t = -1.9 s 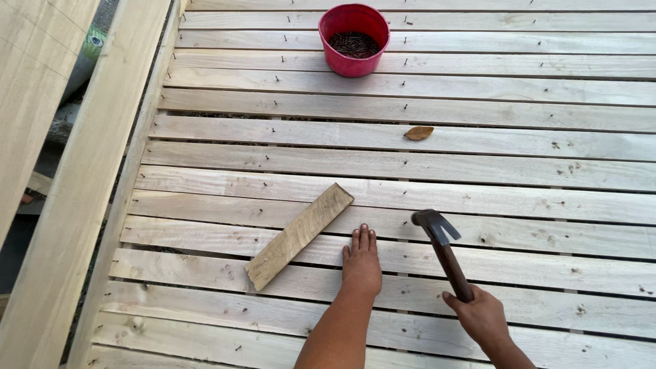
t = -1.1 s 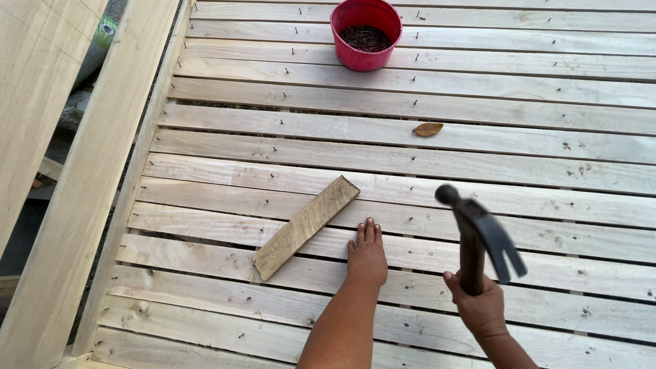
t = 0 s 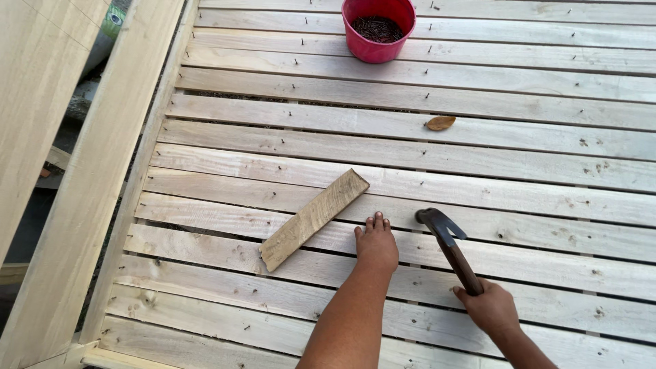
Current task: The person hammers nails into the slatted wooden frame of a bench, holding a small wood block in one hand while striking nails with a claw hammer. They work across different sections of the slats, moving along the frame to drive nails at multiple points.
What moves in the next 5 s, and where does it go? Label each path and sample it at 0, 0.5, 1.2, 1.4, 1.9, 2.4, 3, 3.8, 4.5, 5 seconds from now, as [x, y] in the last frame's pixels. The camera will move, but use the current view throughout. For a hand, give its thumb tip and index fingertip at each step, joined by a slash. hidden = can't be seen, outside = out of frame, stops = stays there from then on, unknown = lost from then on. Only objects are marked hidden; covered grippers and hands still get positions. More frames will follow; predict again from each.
claw hammer with dark wooden handle: [450, 248] [449, 248] [446, 236] [469, 218] [450, 251] [463, 228] [460, 225] [463, 237] [461, 232] [460, 230]
small wood block: [314, 220] [314, 220] [314, 220] [314, 220] [314, 220] [314, 220] [314, 220] [314, 220] [341, 215] [369, 140]
left hand: [385, 247]/[385, 216] [385, 243]/[386, 215] [388, 248]/[387, 224] [388, 248]/[385, 234] [391, 228]/[395, 191] [384, 236]/[386, 197] [382, 240]/[386, 201] [386, 221]/[387, 195] [359, 206]/[327, 187] [390, 146]/[349, 126]
right hand: [451, 290]/[462, 297] [452, 291]/[462, 292] [450, 282]/[459, 286] [454, 264]/[465, 274] [450, 296]/[462, 305] [461, 275]/[474, 283] [460, 273]/[471, 282] [464, 282]/[473, 280] [452, 281]/[460, 291] [449, 280]/[457, 289]

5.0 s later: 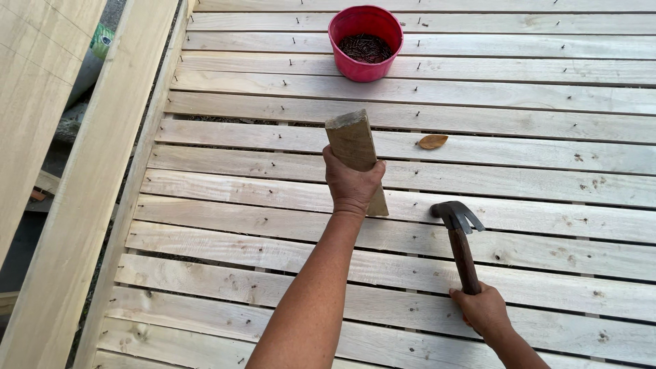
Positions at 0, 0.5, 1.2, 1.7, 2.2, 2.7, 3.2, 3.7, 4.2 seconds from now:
claw hammer with dark wooden handle: [459, 242] [461, 240] [441, 192] [432, 188] [435, 198] [469, 195] [428, 221] [426, 226] [436, 242]
small wood block: [359, 166] [356, 169] [367, 180] [374, 182] [374, 190] [375, 193] [373, 197] [373, 201] [372, 208]
left hand: [384, 162]/[342, 143] [383, 163]/[344, 145] [396, 180]/[357, 158] [401, 189]/[364, 168] [402, 195]/[365, 173] [403, 198]/[363, 174] [405, 198]/[367, 178] [406, 205]/[366, 182] [407, 210]/[365, 187]
right hand: [450, 293]/[459, 303] [452, 291]/[462, 301] [421, 246]/[440, 260] [423, 252]/[441, 266] [431, 255]/[449, 270] [434, 257]/[451, 271] [432, 271]/[445, 280] [431, 275]/[444, 285] [439, 290]/[456, 300]

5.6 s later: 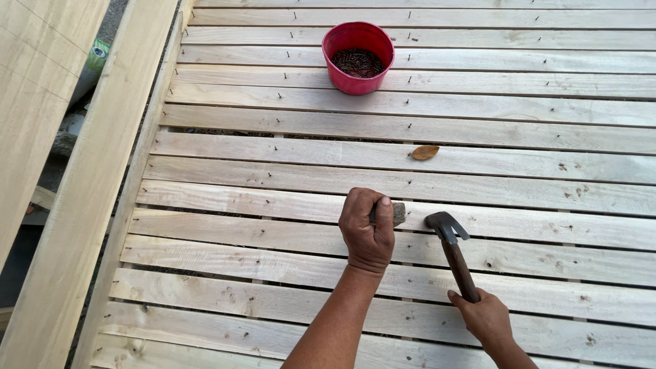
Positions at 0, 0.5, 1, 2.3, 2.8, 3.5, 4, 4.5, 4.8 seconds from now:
claw hammer with dark wooden handle: [453, 253] [451, 253] [504, 224] [484, 247] [455, 254] [439, 245] [440, 244] [437, 244] [462, 211]
small wood block: [385, 217] [401, 215] [396, 214] [396, 218] stops
left hand: [384, 195]/[385, 206] [404, 194]/[404, 203] [377, 194]/[380, 171] [376, 200]/[381, 175] [374, 202]/[390, 199] [376, 201]/[391, 206] stops
right hand: [449, 295]/[459, 313] [444, 294]/[453, 309] [451, 279]/[459, 293] [452, 296]/[462, 315] [448, 305]/[457, 314] [431, 291]/[444, 294] [432, 287]/[444, 292] [433, 288]/[444, 290] [443, 256]/[454, 269]

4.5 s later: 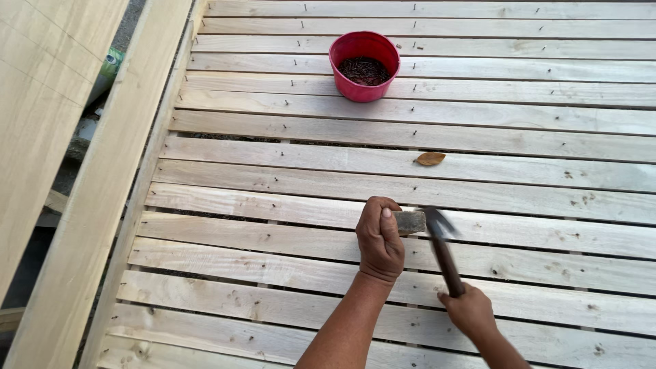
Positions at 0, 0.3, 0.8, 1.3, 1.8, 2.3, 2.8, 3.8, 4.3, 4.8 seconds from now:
claw hammer with dark wooden handle: [442, 251] [468, 218] [440, 249] [441, 251] [440, 257] [437, 263] [435, 267] [455, 241] [438, 231] [445, 229]
small wood block: [404, 222] [404, 225] [396, 226] [386, 217] [407, 213] [375, 221] [335, 259] stops
left hand: [383, 206]/[397, 212] [384, 208]/[397, 214] [376, 211]/[389, 217] [367, 196]/[381, 207] [382, 188]/[393, 202] [360, 161]/[372, 179] [351, 213]/[325, 199] [367, 236]/[368, 207] stops
right hand: [438, 296]/[449, 298] [448, 264]/[460, 277] [440, 295]/[450, 298] [443, 297]/[451, 300] [436, 305]/[443, 312] [433, 310]/[439, 318] [431, 313]/[439, 318] [447, 285]/[458, 292] [432, 271]/[445, 274] [437, 274]/[447, 278]

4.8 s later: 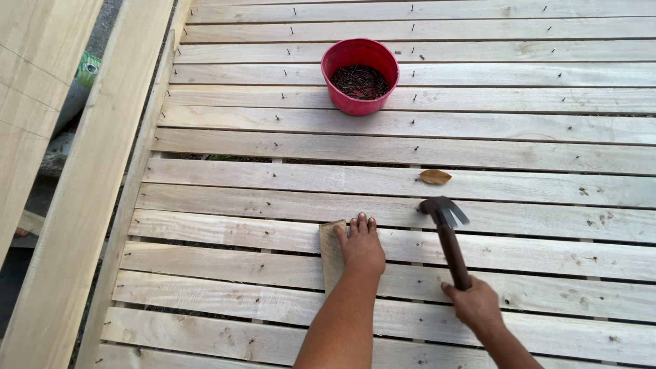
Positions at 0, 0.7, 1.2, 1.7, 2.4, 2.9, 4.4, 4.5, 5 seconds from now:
claw hammer with dark wooden handle: [448, 239] [461, 219] [449, 238] [458, 226] [444, 230] [448, 239] [467, 224] [461, 225] [460, 206]
left hand: [366, 252]/[371, 217] [371, 253]/[373, 217] [370, 243]/[372, 212] [369, 244]/[372, 213] [370, 246]/[373, 214] [380, 230]/[374, 205] [381, 245]/[377, 193] stops
right hand: [441, 286]/[452, 289] [446, 263]/[456, 270] [443, 284]/[454, 292] [445, 270]/[456, 274] [447, 280]/[459, 283] [447, 285]/[456, 288] [457, 271]/[471, 273] [457, 271]/[472, 271] [448, 250]/[460, 254]

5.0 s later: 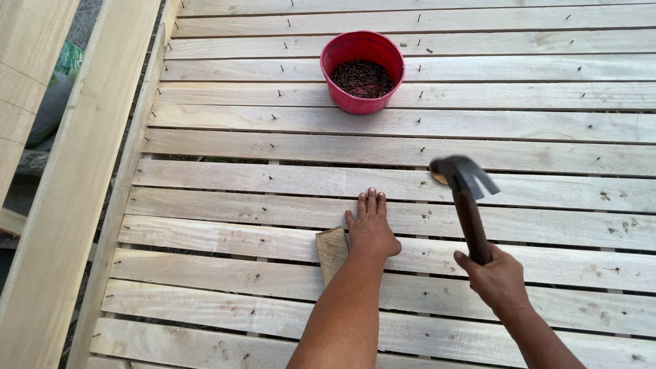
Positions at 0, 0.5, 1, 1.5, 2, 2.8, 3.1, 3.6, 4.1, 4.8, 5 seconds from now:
claw hammer with dark wooden handle: [467, 207] [467, 230] [496, 203] [483, 218] [449, 217] [498, 176] [459, 205] [451, 216] [476, 196] [460, 229] [459, 238]
left hand: [387, 247]/[381, 193] [387, 249]/[379, 193] [385, 248]/[378, 193] [386, 250]/[379, 195] [386, 249]/[379, 194] [387, 247]/[379, 193] [387, 248]/[381, 193] [387, 243]/[381, 192] [384, 243]/[379, 192] [373, 240]/[371, 199] [359, 258]/[350, 215]
right hand: [454, 254]/[467, 257] [461, 272]/[474, 277] [459, 239]/[471, 251] [470, 264]/[484, 268] [447, 261]/[458, 264] [458, 231]/[467, 239] [454, 257]/[468, 259] [451, 266]/[463, 265] [454, 245]/[468, 245] [452, 285]/[460, 293] [451, 292]/[459, 302]

